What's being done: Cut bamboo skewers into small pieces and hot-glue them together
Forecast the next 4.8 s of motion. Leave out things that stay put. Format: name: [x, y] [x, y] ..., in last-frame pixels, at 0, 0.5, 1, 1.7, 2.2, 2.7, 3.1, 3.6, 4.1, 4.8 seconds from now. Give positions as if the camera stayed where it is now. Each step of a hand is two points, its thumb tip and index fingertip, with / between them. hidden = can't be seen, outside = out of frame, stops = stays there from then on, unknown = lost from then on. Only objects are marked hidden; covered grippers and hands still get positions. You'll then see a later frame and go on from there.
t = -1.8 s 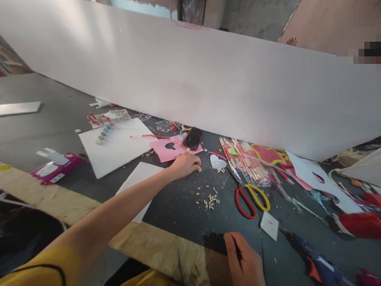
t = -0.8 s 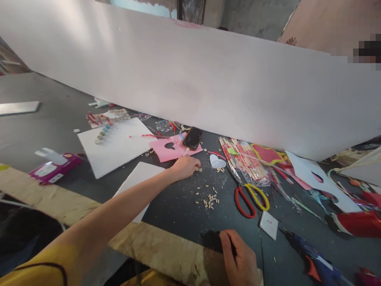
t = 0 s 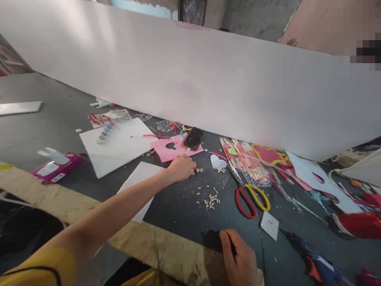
left hand: [193, 171]/[194, 171] [193, 166]/[195, 168] [195, 168]/[196, 170] [188, 170]/[189, 171] [188, 166]/[192, 167] [191, 168]/[192, 169] [190, 168]/[192, 169] [186, 170]/[185, 172] [186, 166]/[189, 167] [186, 168]/[188, 169]

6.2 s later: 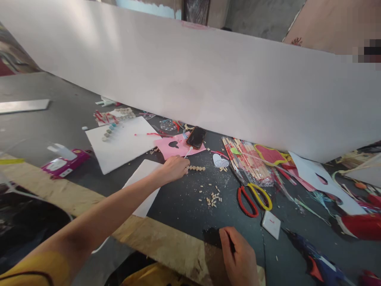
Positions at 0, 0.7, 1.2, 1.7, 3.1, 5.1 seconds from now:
left hand: [188, 170]/[188, 164] [177, 179]/[182, 176] [170, 201]/[167, 197] [161, 200]/[155, 212] [164, 210]/[169, 209] [170, 215]/[174, 211]
right hand: [223, 233]/[219, 236] [223, 232]/[219, 237] [248, 233]/[256, 252] [253, 225]/[249, 218] [253, 186]/[248, 178] unknown

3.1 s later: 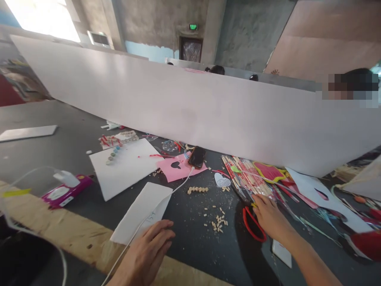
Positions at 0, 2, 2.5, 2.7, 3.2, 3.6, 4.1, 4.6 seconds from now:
left hand: [168, 239]/[173, 238] [174, 245]/[178, 240] [175, 247]/[178, 241] [177, 248]/[179, 243] [175, 247]/[177, 242] [171, 248]/[175, 242] [172, 249]/[176, 245] [173, 248]/[178, 247]

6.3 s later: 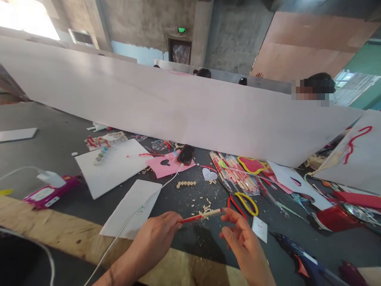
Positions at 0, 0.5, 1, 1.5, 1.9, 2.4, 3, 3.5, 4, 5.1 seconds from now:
bare bamboo stick: [211, 213] [214, 220] [213, 214] [205, 213] [201, 223] [206, 221] [210, 224] [224, 224] [236, 228] [217, 224]
red and clear wrapper with bamboo stick: [189, 219] [195, 229] [192, 226] [186, 221] [191, 226] [162, 231] [164, 232] [182, 224] [139, 184] [110, 188]
left hand: [177, 221]/[180, 231] [185, 233]/[185, 249] [187, 229]/[188, 243] [182, 222]/[180, 236] [190, 226]/[197, 222] [188, 223]/[186, 233] [192, 225]/[190, 235] [178, 223]/[184, 227] [137, 184]/[142, 185] [100, 191]/[102, 194]
right hand: [225, 223]/[224, 210] [220, 216]/[215, 221] [204, 214]/[201, 225] [206, 216]/[205, 206] [214, 217]/[210, 220] [226, 214]/[221, 217] [210, 222]/[203, 222] [224, 220]/[216, 219] [240, 223]/[231, 223] [220, 219]/[213, 220]

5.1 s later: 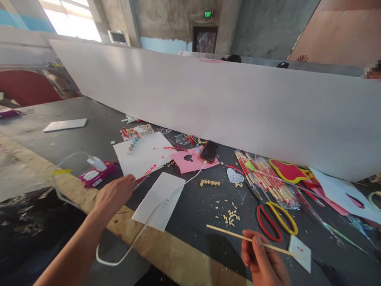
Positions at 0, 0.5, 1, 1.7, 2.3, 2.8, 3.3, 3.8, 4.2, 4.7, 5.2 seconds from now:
bare bamboo stick: [250, 240] [255, 241] [235, 246] [208, 220] [215, 224] [224, 233] [231, 242] [230, 245] [229, 244] [213, 243] [198, 241]
red and clear wrapper with bamboo stick: [141, 179] [156, 177] [150, 183] stops
small cut bamboo piece: hidden hidden hidden hidden hidden [229, 232] [234, 242] [233, 244] [233, 244] [233, 246] [234, 243]
left hand: [133, 180]/[134, 183] [153, 178]/[154, 175] [228, 244]/[238, 237] [209, 221]/[215, 221] [216, 227]/[222, 223] [229, 232]/[228, 238] [238, 243]/[234, 249] [236, 245]/[234, 253] [234, 245]/[234, 254] [231, 249]/[233, 260] [228, 244]/[227, 247]
right hand: [255, 236]/[244, 233] [254, 237]/[245, 233] [235, 243]/[227, 242] [247, 235]/[239, 226] [238, 223]/[234, 228] [239, 238]/[229, 237] [240, 246]/[234, 246] [239, 247]/[232, 248] [238, 247]/[231, 249] [237, 248]/[231, 251] [238, 241]/[235, 251]

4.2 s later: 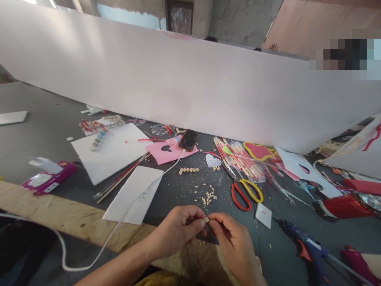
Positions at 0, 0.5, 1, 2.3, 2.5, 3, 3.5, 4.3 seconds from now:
bare bamboo stick: [204, 220] [189, 222] [175, 224] [173, 230] [173, 231] [173, 228] [175, 227] [168, 226]
left hand: [207, 220]/[208, 227] [204, 224]/[207, 232] [203, 220]/[203, 223] [204, 226]/[204, 235] [203, 226]/[204, 235] [202, 223]/[202, 230] [203, 222]/[201, 229] [194, 218]/[194, 228]
right hand: [211, 221]/[206, 224] [211, 221]/[206, 225] [212, 215]/[210, 224] [210, 221]/[207, 232] [208, 222]/[207, 232] [209, 219]/[208, 230] [210, 218]/[208, 229] [207, 216]/[204, 225]

